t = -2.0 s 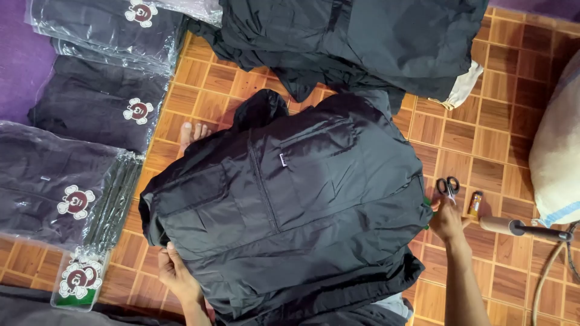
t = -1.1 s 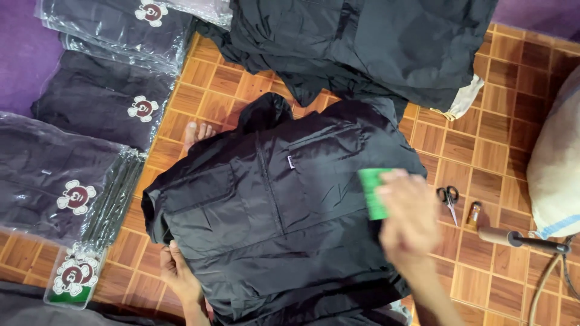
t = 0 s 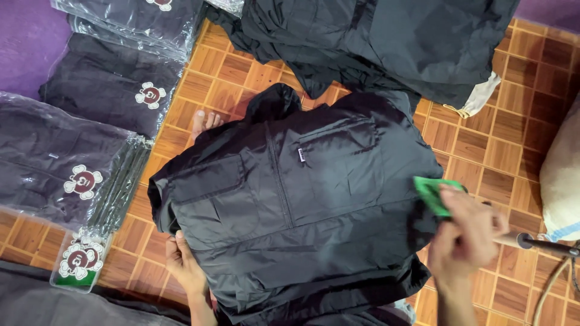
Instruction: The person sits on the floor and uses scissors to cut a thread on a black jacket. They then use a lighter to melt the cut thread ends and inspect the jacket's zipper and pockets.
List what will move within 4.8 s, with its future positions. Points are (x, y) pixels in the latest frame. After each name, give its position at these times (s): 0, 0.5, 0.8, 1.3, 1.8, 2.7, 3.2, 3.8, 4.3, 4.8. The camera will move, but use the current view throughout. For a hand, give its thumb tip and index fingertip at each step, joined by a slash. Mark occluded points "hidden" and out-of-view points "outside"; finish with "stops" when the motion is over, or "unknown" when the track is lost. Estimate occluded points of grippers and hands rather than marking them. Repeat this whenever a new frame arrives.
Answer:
black jacket: (300, 205) (297, 205) (297, 205) (300, 202) (299, 201) (300, 198) (305, 197) (313, 195) stops
green scrubbing pad: (437, 195) (460, 203) (453, 197) hidden hidden hidden hidden hidden hidden hidden
black-handled scissors: (459, 200) (459, 200) (459, 200) (459, 200) (459, 200) (459, 200) (459, 200) (453, 193) (449, 200) (493, 193)
left hand: (176, 234)/(184, 256) (151, 235)/(132, 248) (338, 204)/(335, 202) (350, 192)/(342, 189) (338, 186)/(338, 191) (336, 194)/(338, 195) (341, 195)/(344, 198) (347, 194)/(349, 196) stops
right hand: (460, 217)/(440, 198) (496, 219)/(478, 208) (447, 207)/(466, 203) (480, 199)/(504, 199) (458, 206)/(481, 206) (455, 230)/(469, 225) (464, 230)/(471, 222) (446, 197)/(449, 195) (450, 208)/(448, 197) (477, 201)/(488, 203)

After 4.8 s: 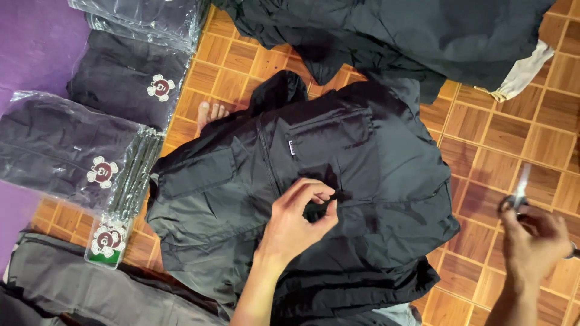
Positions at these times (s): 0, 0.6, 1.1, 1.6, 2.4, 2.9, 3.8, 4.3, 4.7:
black-handled scissors: (518, 197) (437, 231) (367, 247) (369, 235) (364, 234) (363, 233) (364, 238) (370, 239) (371, 237)
right hand: (505, 202)/(518, 205) (419, 245)/(430, 237) (364, 264)/(356, 262) (371, 241)/(372, 267) (363, 240)/(366, 259) (359, 242)/(369, 258) (361, 246)/(367, 265) (368, 246)/(374, 262) (365, 248)/(389, 261)

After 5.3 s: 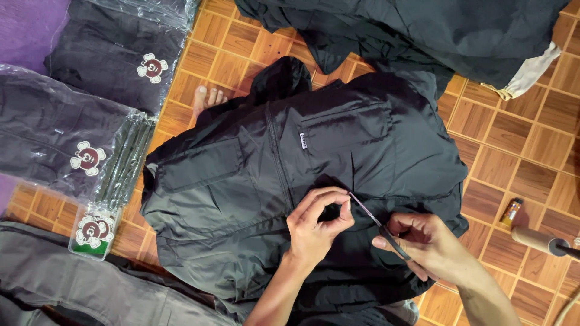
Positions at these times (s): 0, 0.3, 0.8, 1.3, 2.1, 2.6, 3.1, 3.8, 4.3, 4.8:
black-handled scissors: (382, 229) (382, 228) (382, 227) (381, 227) (538, 232) (493, 226) (471, 223) (460, 221) (460, 220) (462, 233)
left hand: (347, 198)/(345, 198) (347, 198)/(346, 199) (347, 198)/(345, 198) (347, 197)/(344, 196) (403, 277)/(400, 274) (503, 322)/(541, 308) (382, 222)/(365, 190) (372, 225)/(358, 196) (366, 221)/(355, 191) (348, 213)/(340, 227)
right hand: (375, 242)/(405, 248) (375, 240)/(408, 247) (374, 241)/(407, 247) (374, 241)/(407, 245) (536, 252)/(521, 264) (571, 243)/(557, 263) (462, 227)/(464, 234) (448, 233)/(458, 241) stops

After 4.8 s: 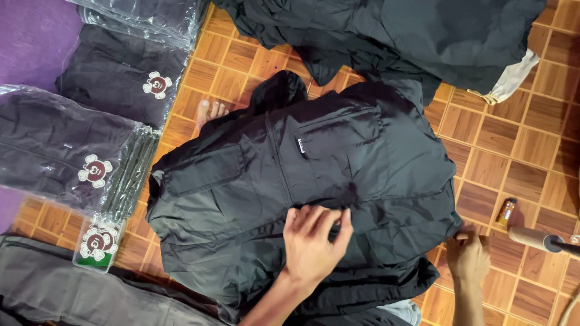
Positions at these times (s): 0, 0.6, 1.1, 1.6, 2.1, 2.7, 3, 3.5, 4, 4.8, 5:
black jacket: (304, 197) (304, 197) (304, 197) (316, 195) (306, 203) (309, 210) (314, 206) (335, 194) stops
yellow lighter: (507, 211) (507, 211) (507, 211) (509, 207) (501, 201) (438, 195) (451, 181) (478, 155) (435, 180) (445, 191) (427, 183)
left hand: (345, 209)/(338, 223) (306, 192)/(300, 196) (351, 159)/(309, 99) (375, 128)/(339, 131) (376, 146)/(344, 143) (394, 146)/(381, 153) (421, 132)/(408, 133) (430, 91)/(412, 100) (421, 108)/(402, 120) (419, 113)/(404, 123) (426, 113)/(402, 121)
right hand: (448, 236)/(455, 239) (482, 205)/(498, 208) (474, 208)/(485, 204) (494, 205)/(502, 198) (500, 201)/(501, 196) (420, 187)/(439, 170) (429, 156)/(432, 134) (467, 154)/(474, 147) (430, 176)/(419, 165) (454, 177)/(421, 192) (438, 171)/(413, 196)

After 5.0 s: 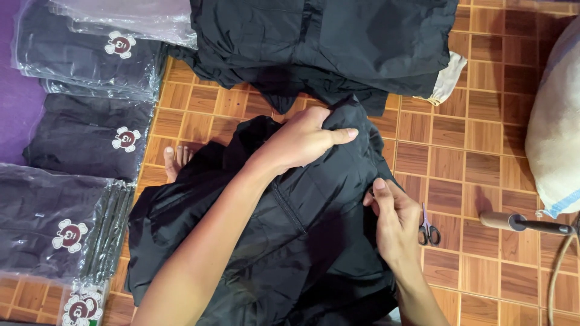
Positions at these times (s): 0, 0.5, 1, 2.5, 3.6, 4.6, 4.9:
black jacket: (292, 219) (289, 219) (290, 217) (286, 221) (286, 224) (283, 226) (279, 232)
yellow lighter: (373, 192) (371, 190) (371, 187) (408, 196) (440, 220) (380, 230) (381, 230)
left hand: (353, 132)/(336, 142) (351, 134)/(344, 139) (352, 133)/(345, 140) (349, 129)/(343, 135) (349, 130)/(316, 133) (342, 117)/(287, 120) (277, 88)/(271, 92)
right hand: (379, 179)/(366, 206) (378, 179)/(362, 204) (375, 178)/(361, 204) (399, 197)/(389, 194) (427, 214)/(428, 210) (357, 216)/(374, 193) (360, 215)/(375, 191)

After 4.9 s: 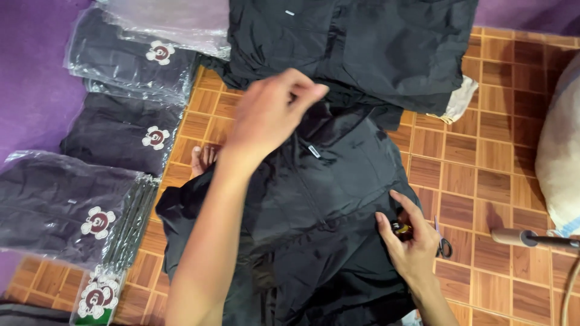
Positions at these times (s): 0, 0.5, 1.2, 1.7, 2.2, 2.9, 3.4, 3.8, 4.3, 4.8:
black jacket: (308, 222) (298, 224) (285, 231) (279, 230) (272, 234) (267, 228) (274, 226) (283, 222) (284, 222) (278, 215)
yellow lighter: (401, 229) (407, 225) (308, 239) (320, 229) (237, 170) (233, 154) (241, 164) (255, 169) (259, 167) (267, 162)
left hand: (322, 91)/(312, 96) (210, 233)/(158, 205) (244, 256)/(180, 235) (236, 264)/(156, 237) (235, 267)/(157, 241) (234, 266)/(160, 246) (240, 272)/(171, 255) (247, 276)/(176, 262) (174, 219)/(169, 205) (159, 197)/(180, 205)
right hand: (380, 215)/(395, 193) (393, 209)/(406, 191) (299, 216)/(294, 198) (309, 204)/(309, 191) (210, 175)/(219, 173) (204, 164)/(211, 172) (212, 176)/(216, 181) (227, 176)/(231, 183) (234, 171)/(233, 180) (240, 164)/(238, 173)

